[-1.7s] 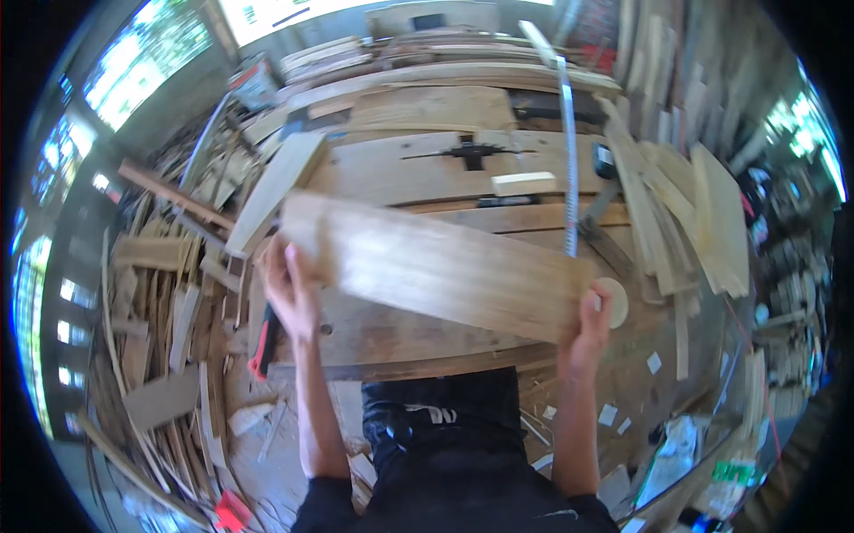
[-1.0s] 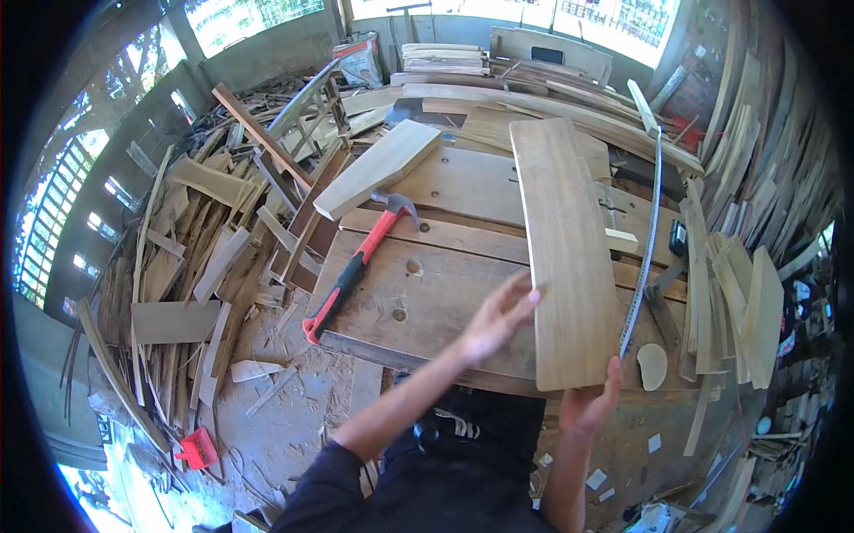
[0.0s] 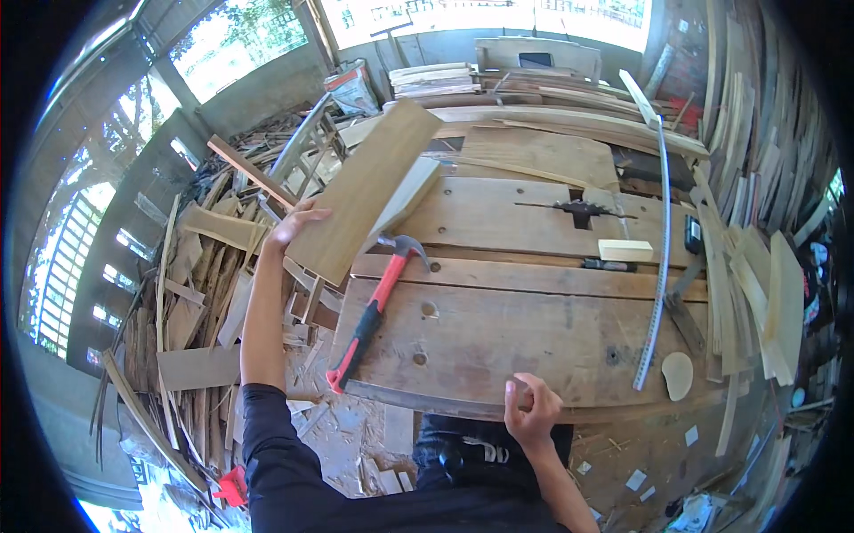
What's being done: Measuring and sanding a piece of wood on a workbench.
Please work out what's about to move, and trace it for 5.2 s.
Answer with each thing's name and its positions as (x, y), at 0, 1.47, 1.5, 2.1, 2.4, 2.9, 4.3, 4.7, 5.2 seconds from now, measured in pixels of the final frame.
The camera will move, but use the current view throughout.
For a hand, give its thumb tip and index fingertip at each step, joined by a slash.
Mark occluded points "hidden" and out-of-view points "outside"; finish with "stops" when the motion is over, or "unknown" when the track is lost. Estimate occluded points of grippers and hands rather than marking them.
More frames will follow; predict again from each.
short rectangular wooden board: (785, 306) (782, 301) (782, 309) (660, 262) (533, 364) (541, 356) (522, 339) stops
long steel ruler: (666, 253) (666, 253) (666, 253) (666, 253) (666, 253) (666, 253) (664, 316) (640, 373) (645, 377)
left hand: (329, 211)/(336, 200) (630, 280)/(645, 228) (642, 301)/(662, 250) (531, 365)/(542, 292) (512, 398)/(542, 302) (503, 391)/(538, 306) (491, 413)/(489, 433) (395, 372)/(396, 398) (425, 354)/(415, 368)
right hand: (512, 383)/(520, 376) (768, 284)/(781, 283) (771, 287)/(783, 288) (695, 337)/(703, 235) (569, 398)/(533, 323) (627, 325)/(645, 304) (612, 357)/(627, 324) (624, 360)/(642, 350) (619, 358)/(626, 361)

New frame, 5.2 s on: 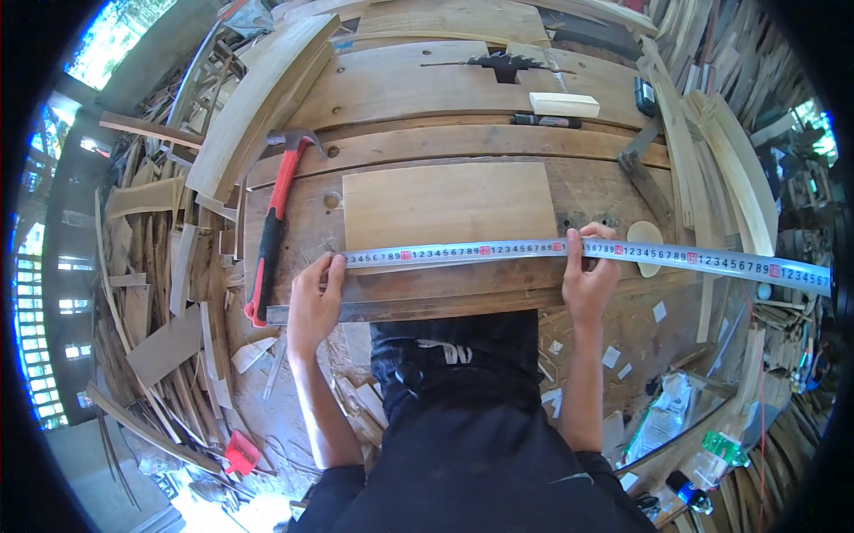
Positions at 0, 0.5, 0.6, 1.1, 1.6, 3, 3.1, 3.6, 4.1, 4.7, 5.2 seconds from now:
long steel ruler: (611, 251) (603, 245) (603, 245) (593, 159) (592, 155) (599, 243) (599, 247) (606, 260) (597, 241) (598, 179) (592, 149)
left hand: (341, 257)/(336, 275) (346, 257)/(343, 273) (344, 255)/(340, 271) (336, 176)/(335, 188) (332, 223)/(328, 241) (338, 171)/(337, 188) (340, 171)/(339, 189) (335, 219)/(330, 237) (340, 257)/(340, 277) (335, 196)/(334, 210) (335, 195)/(337, 211)
right hand: (574, 228)/(584, 232) (577, 223)/(583, 225) (578, 223)/(584, 223) (560, 152)/(569, 152) (557, 149)/(566, 151) (567, 228)/(577, 237) (567, 234)/(576, 244) (577, 238)/(587, 250) (578, 223)/(583, 224) (564, 174)/(568, 172) (561, 146)/(564, 147)

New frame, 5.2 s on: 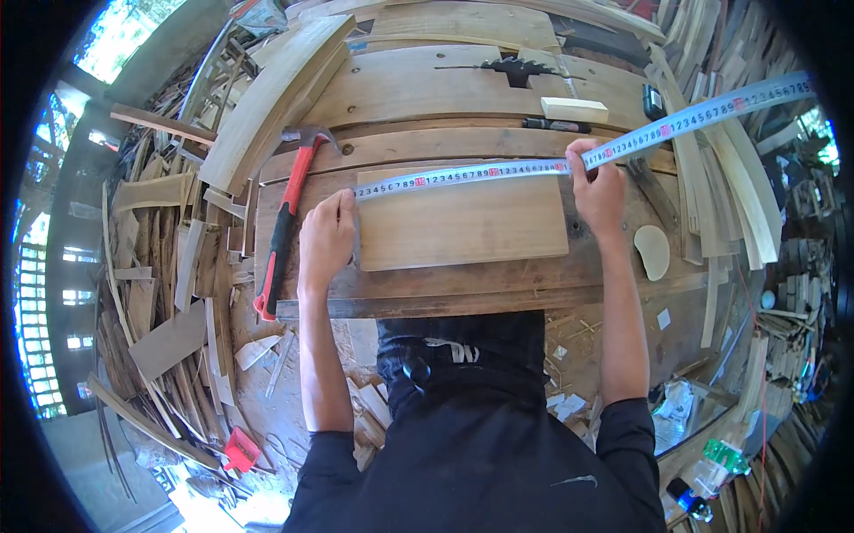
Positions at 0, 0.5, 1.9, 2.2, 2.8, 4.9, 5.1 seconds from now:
long steel ruler: (603, 153) (588, 159) (678, 225) (614, 128) (598, 94) (616, 117) (616, 117)
left hand: (350, 190)/(350, 207) (348, 260)/(347, 282) (467, 372)/(470, 372) (547, 335)/(540, 338) (117, 488)/(81, 465) unknown
right hand: (573, 150)/(576, 150) (552, 153)/(559, 154) (671, 190)/(681, 158) (575, 236)/(575, 197) (632, 217)/(646, 193) (668, 200)/(678, 185) (672, 206)/(680, 191)

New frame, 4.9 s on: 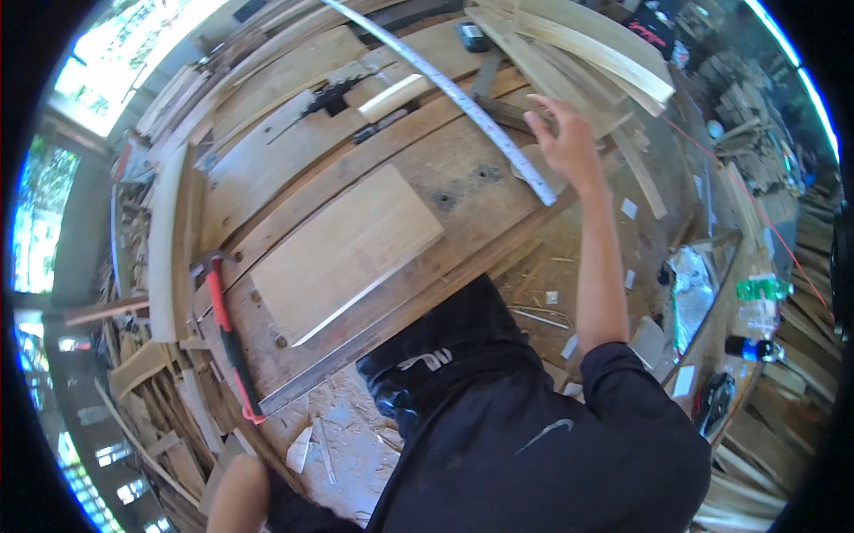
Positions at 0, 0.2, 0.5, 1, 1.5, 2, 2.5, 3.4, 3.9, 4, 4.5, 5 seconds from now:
short rectangular wooden board: (347, 253) (347, 253) (347, 253) (350, 253) (343, 243) (335, 219) (335, 219) (334, 220) (335, 219) (335, 219) (336, 218) hidden
red and black claw hammer: (227, 336) (227, 336) (227, 336) (235, 329) (244, 317) (258, 330) (250, 327) (259, 315) (223, 318) (204, 331) (239, 316) (256, 326)
right hand: (529, 115)/(532, 95) (525, 120)/(527, 101) (424, 275)/(412, 182) (409, 274)/(370, 192) (407, 266)/(371, 181) (393, 239)/(359, 159) unknown

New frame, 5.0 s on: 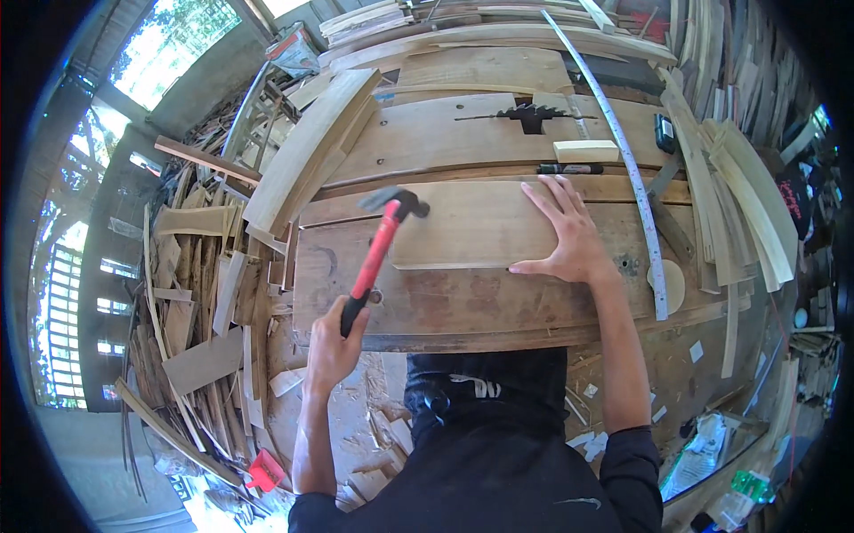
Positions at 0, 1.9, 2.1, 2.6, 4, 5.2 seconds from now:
red and black claw hammer: (366, 276) (315, 243) (302, 243) (328, 233) (360, 278) (392, 282)
left hand: (366, 310)/(356, 309) (334, 275)/(329, 281) (321, 273)/(314, 279) (333, 268)/(324, 269) (356, 307)/(347, 303) (386, 301)/(376, 287)

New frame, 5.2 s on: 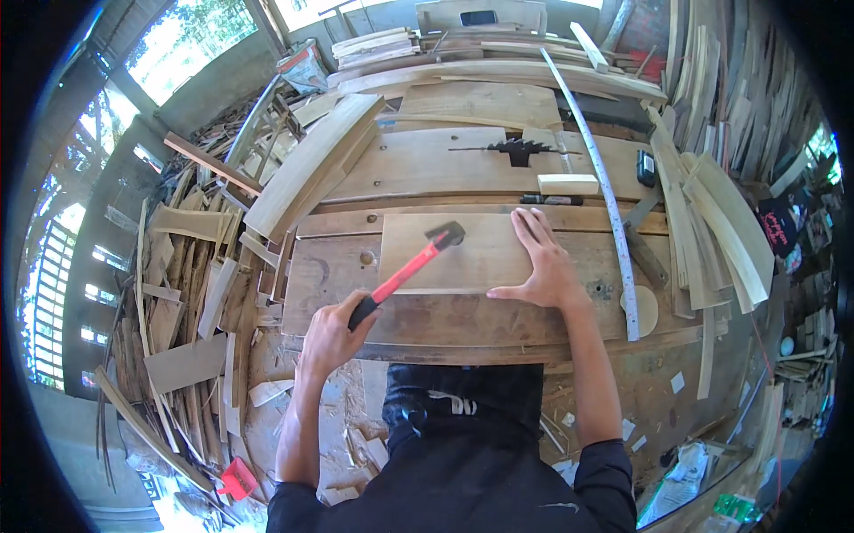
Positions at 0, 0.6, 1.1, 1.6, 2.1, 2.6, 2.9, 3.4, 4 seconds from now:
red and black claw hammer: (380, 293) (374, 287) (386, 293) (376, 285) (356, 272) (347, 250) (366, 291) (390, 293) (504, 292)
left hand: (373, 310)/(365, 297) (371, 302)/(362, 296) (382, 311)/(372, 302) (372, 307)/(361, 299) (359, 298)/(351, 294) (350, 279)/(340, 277) (361, 307)/(349, 303) (382, 313)/(373, 307) (504, 361)/(489, 308)
right hand: (493, 292)/(519, 213) (495, 291)/(520, 213) (496, 294)/(522, 213) (496, 294)/(522, 213) (497, 294)/(522, 212) (496, 295)/(523, 214) (495, 294)/(519, 212) (495, 295)/(519, 213) (485, 287)/(490, 259)

